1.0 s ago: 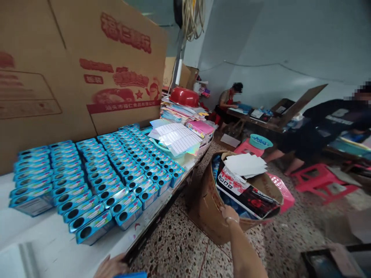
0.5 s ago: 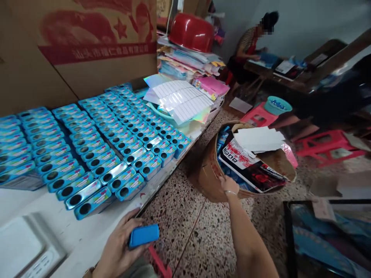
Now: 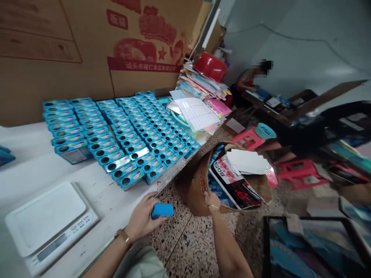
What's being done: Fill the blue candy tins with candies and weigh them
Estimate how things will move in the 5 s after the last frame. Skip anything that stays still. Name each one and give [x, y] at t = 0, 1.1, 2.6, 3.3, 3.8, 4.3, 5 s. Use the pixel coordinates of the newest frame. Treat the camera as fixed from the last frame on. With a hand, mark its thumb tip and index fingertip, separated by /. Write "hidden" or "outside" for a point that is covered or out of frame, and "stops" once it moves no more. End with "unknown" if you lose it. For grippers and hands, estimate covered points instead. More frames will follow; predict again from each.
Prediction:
round brown cardboard drum: [219, 185] [222, 223] [222, 223] [222, 223] [222, 223] hidden hidden
cardboard drum cover with white sheets on top: [243, 176] [226, 194] [242, 173] [242, 173] [242, 173] hidden hidden
blue candy tin: [163, 210] [208, 193] [179, 223] [97, 274] outside hidden hidden
blue candy tin: hidden hidden hidden [160, 223] outside hidden hidden
left hand: [166, 218]/[164, 206] [209, 185]/[207, 187] [185, 234]/[181, 218] [92, 249]/[106, 252] outside unknown

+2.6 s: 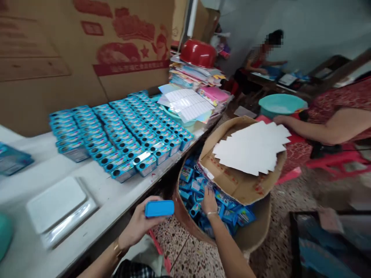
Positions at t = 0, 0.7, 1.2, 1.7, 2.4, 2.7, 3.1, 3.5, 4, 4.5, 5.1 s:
blue candy tin: [159, 208] [74, 247] outside hidden hidden hidden outside outside outside outside outside
blue candy tin: hidden [130, 205] outside hidden hidden hidden outside outside outside outside hidden
left hand: [163, 218]/[163, 205] [70, 227]/[80, 229] outside unknown
right hand: [204, 201]/[204, 189] [130, 216]/[149, 192] outside unknown

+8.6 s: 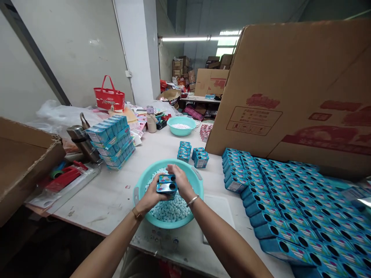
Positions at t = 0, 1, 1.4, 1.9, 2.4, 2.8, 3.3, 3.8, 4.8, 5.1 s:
blue candy tin: [166, 189] [226, 208] [204, 250] [188, 239] [189, 235] [192, 233] stops
blue candy tin: [167, 178] [222, 199] [224, 202] [224, 202] [224, 202] [224, 202] [226, 200] [226, 201] [222, 202] [222, 202]
large teal basin of pale blue candies: [169, 195] [169, 195] [169, 195] [169, 195] [169, 195] [169, 195] [169, 195] [169, 195] [173, 186] [163, 185]
handful of pale blue candies: hidden hidden hidden hidden [181, 178] [211, 181] [244, 191] [247, 189] [260, 199] [270, 206]
left hand: [171, 196]/[167, 174] [230, 218]/[225, 204] [204, 259]/[199, 242] [189, 243]/[187, 230] [192, 249]/[180, 228] [178, 245]/[169, 219] [231, 207]/[230, 193] [230, 206]/[229, 195] [186, 220]/[188, 216] [158, 224]/[158, 217]
right hand: [175, 162]/[169, 165] [257, 195]/[250, 195] [245, 183]/[238, 183] [171, 205]/[171, 198] [182, 168]/[183, 171] [209, 171]/[211, 174] [249, 178]/[244, 183] [247, 179]/[246, 183] [261, 191]/[261, 192] [270, 196]/[270, 198]

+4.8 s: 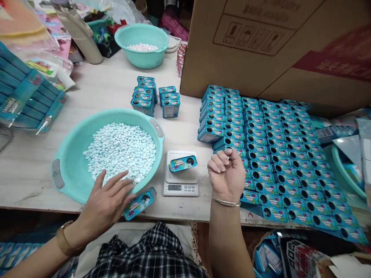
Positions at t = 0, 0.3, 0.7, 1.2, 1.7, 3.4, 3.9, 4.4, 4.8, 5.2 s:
blue candy tin: [183, 164] [183, 164] [183, 164] [183, 164] [183, 164] [183, 164] [183, 164] [183, 164] [183, 164] [174, 157]
large teal basin of pale blue candies: [110, 156] [99, 154] [81, 160] [75, 168] stops
handful of pale blue candies: [228, 161] [237, 169] [217, 158] [235, 163] [227, 186] [219, 181] [220, 182] [222, 182] [217, 190] [220, 201]
left hand: [131, 194]/[136, 187] [93, 204]/[96, 194] [51, 214]/[64, 201] unknown
right hand: [233, 150]/[231, 154] [241, 157]/[241, 162] [227, 140]/[219, 148] [245, 145]/[239, 155] [230, 174]/[229, 179] [222, 170]/[218, 176] unknown

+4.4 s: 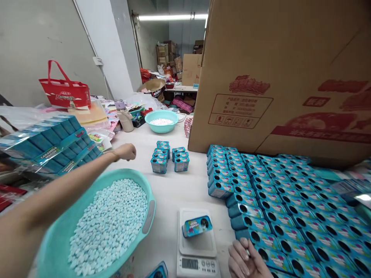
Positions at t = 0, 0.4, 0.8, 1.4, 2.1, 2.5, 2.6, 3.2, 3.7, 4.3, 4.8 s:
blue candy tin: [158, 272] [158, 272] [158, 272] [158, 272] [170, 253] [199, 228] [198, 226] [198, 226] [204, 221] [205, 224] [197, 232]
blue candy tin: [197, 226] [197, 226] [189, 214] [180, 169] stops
handful of pale blue candies: [247, 254] [244, 266] outside outside outside outside [255, 275] [229, 222] [220, 217] hidden hidden
left hand: [136, 160]/[134, 161] [167, 218]/[167, 196] [195, 214]/[189, 205] [183, 165]/[181, 167] outside/[173, 254] [199, 240]/[197, 204] [191, 243]/[181, 199] [184, 256]/[176, 221] [208, 228]/[210, 214] [210, 232]/[211, 216] [205, 257]/[212, 233]
right hand: [247, 239]/[245, 245] [241, 250]/[242, 255] [252, 269]/[249, 272] [242, 260]/[239, 264] [240, 275]/outside [258, 262]/[259, 270] [259, 253]/[258, 259] [237, 207]/[234, 212] [227, 200]/[221, 204] [221, 203]/[216, 204] [121, 201]/[126, 195]

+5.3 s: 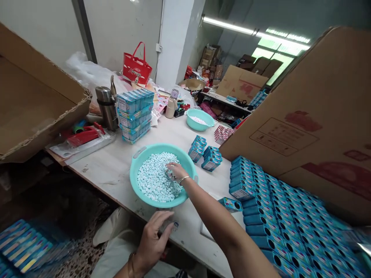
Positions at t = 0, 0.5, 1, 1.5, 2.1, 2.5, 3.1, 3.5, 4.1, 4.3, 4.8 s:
blue candy tin: [230, 205] [230, 205] [237, 201] [238, 203] [243, 201] [243, 201] [243, 201] [242, 203] [261, 209] [261, 208] [258, 208]
handful of pale blue candies: [171, 173] [195, 173] [255, 197] [259, 199] [276, 213] [272, 209] [270, 212] [260, 212] [253, 210] [252, 210] [248, 209]
left hand: [172, 223]/[176, 214] [187, 215]/[187, 210] [243, 211]/[246, 197] [242, 209]/[244, 200] [233, 196]/[235, 190] [238, 199]/[238, 198] [229, 181]/[226, 181] [238, 210]/[237, 191] [253, 207]/[259, 209] [250, 205]/[256, 207] [248, 204]/[254, 207]
right hand: [166, 164]/[168, 167] [197, 162]/[197, 166] [269, 188]/[260, 190] [266, 189]/[261, 192] [277, 204]/[279, 208] [274, 201]/[276, 204] [273, 205]/[274, 207] [266, 208]/[266, 208] [259, 202]/[259, 206] [257, 203]/[258, 206] [250, 200]/[253, 204]

